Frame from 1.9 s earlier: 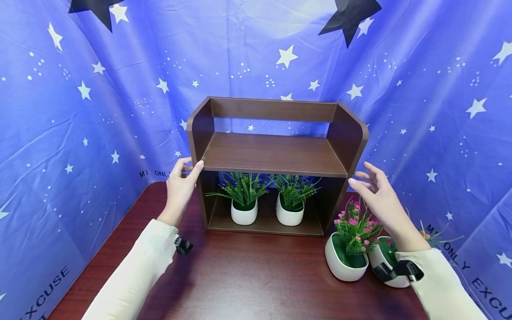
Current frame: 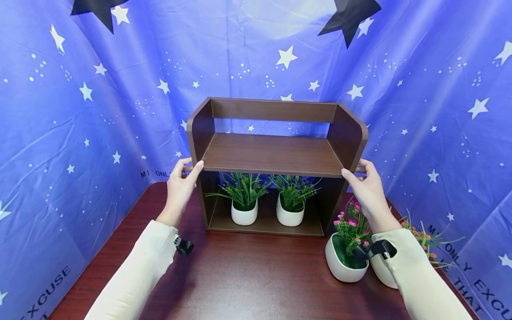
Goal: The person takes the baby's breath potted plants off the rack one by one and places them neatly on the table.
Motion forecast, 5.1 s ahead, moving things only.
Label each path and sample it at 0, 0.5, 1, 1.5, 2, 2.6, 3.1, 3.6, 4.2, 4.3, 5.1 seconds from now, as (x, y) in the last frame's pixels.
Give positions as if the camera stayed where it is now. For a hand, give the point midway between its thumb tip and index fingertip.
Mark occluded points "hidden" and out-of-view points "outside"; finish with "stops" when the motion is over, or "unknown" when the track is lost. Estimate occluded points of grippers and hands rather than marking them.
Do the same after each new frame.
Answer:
left hand: (201, 162) (201, 164) (199, 173) (202, 184) (220, 193) (254, 205) (274, 210) (280, 208) (288, 202) stops

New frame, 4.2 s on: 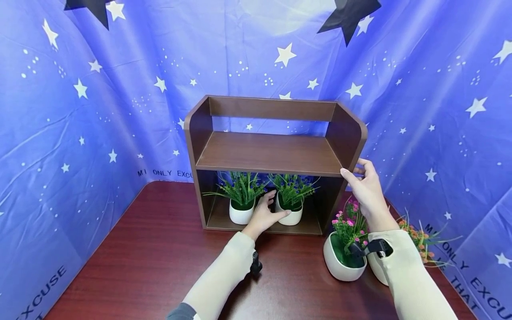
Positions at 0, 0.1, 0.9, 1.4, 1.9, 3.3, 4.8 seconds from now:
blue flowers in white pot: (290, 205) (290, 205) (290, 206) (290, 207) (291, 208) (295, 223) (292, 239)
left hand: (286, 201) (286, 200) (289, 201) (291, 202) (292, 205) (296, 222) (295, 240)

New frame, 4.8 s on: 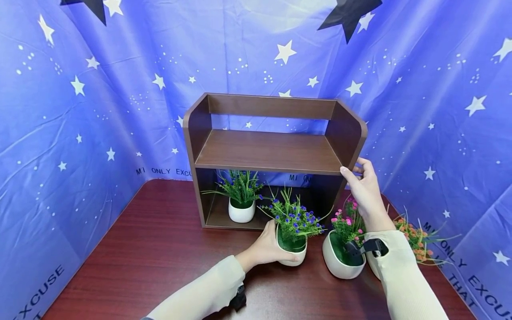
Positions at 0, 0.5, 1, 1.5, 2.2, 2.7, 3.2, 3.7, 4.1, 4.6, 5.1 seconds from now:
left hand: (294, 238) (292, 242) (291, 244) (293, 244) (269, 230) (252, 220) (236, 210) (237, 204) (243, 199) stops

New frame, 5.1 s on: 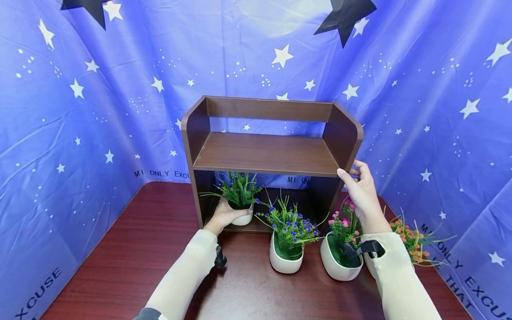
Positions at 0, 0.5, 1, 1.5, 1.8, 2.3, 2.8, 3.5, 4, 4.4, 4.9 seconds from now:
blue flowers in white pot: (240, 205) (239, 207) (237, 210) (237, 213) (237, 219) (233, 225) (230, 232) (225, 239) stops
left hand: (242, 202) (244, 202) (244, 208) (242, 214) (241, 219) (240, 225) (237, 232) (232, 238) (231, 238) (227, 234) (220, 226)

